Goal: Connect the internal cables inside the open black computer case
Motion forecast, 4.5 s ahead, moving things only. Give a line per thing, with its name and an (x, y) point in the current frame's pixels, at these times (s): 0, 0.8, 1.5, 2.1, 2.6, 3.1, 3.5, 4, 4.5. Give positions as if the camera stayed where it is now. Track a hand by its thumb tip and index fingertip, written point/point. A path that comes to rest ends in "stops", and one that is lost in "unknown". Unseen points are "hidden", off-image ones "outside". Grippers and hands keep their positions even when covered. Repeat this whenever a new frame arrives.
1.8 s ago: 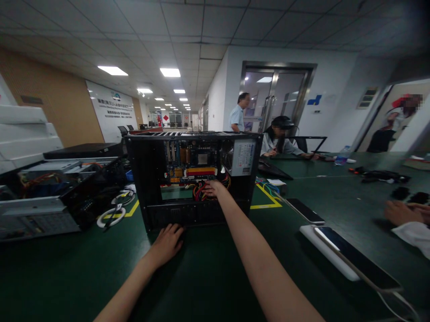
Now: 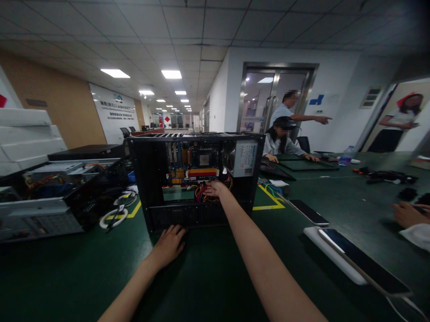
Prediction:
multicolored power cable bundle: hidden (214, 194) (219, 193) (215, 193) (210, 194) (212, 195) (206, 196) (201, 193) (202, 193)

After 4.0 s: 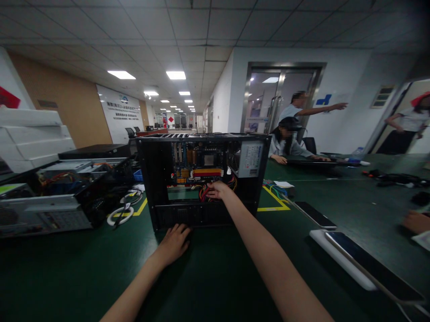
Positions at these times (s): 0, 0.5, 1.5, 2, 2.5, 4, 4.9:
multicolored power cable bundle: (205, 192) (206, 193) (205, 192) (205, 192) (206, 192) (205, 193) (223, 193)
right hand: (207, 185)/(208, 185) (212, 187)/(211, 186) (210, 186)/(210, 185) (210, 185)/(210, 184) (210, 184)/(209, 183) (208, 188)/(209, 189) (222, 206)/(216, 203)

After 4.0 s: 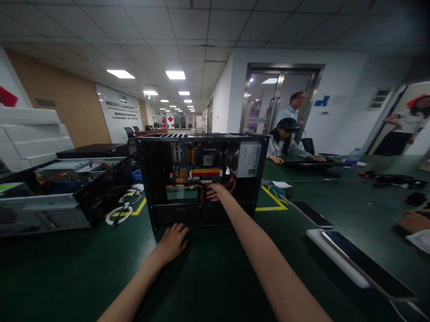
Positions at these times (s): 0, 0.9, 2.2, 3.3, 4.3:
multicolored power cable bundle: (204, 193) (222, 193) (219, 192) hidden (210, 194)
right hand: (207, 188)/(208, 189) (221, 206)/(215, 203) (203, 200)/(201, 201) unknown

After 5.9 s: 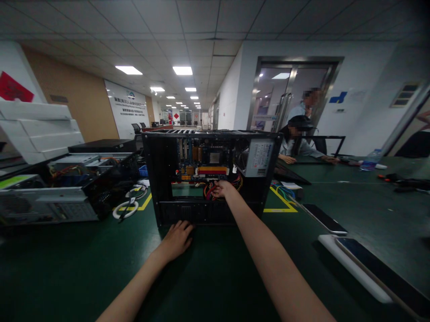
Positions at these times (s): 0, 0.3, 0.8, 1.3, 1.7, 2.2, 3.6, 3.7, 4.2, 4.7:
multicolored power cable bundle: (210, 191) (209, 191) (210, 191) (210, 191) (210, 190) (210, 190) (227, 192) stops
right hand: (214, 184)/(215, 183) (215, 183)/(215, 183) (215, 184)/(215, 183) (214, 183)/(215, 182) (215, 183)/(215, 181) (215, 182)/(215, 182) (229, 192)/(229, 193) (229, 195)/(230, 198) (229, 203)/(228, 199) (221, 191)/(220, 194)

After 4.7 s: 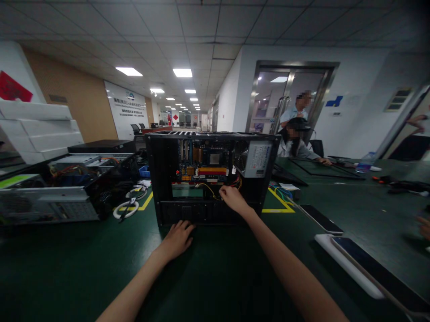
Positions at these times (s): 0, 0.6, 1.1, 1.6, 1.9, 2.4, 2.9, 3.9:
multicolored power cable bundle: (225, 191) (223, 191) (223, 192) (222, 191) (215, 193) (210, 191) stops
right hand: (220, 192)/(220, 195) (208, 201)/(208, 202) (208, 206)/(208, 206) (208, 207)/(209, 209) (207, 202)/(208, 201) (215, 185)/(213, 183) stops

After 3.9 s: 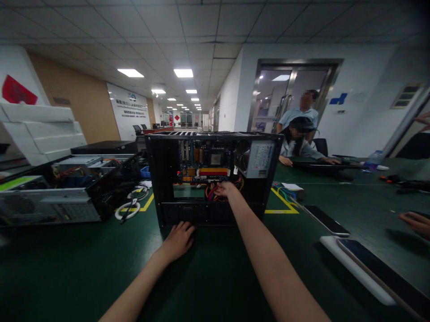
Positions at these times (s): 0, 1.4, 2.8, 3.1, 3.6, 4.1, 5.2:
multicolored power cable bundle: (211, 191) (211, 192) hidden (228, 192) (228, 192) (224, 192) (223, 192)

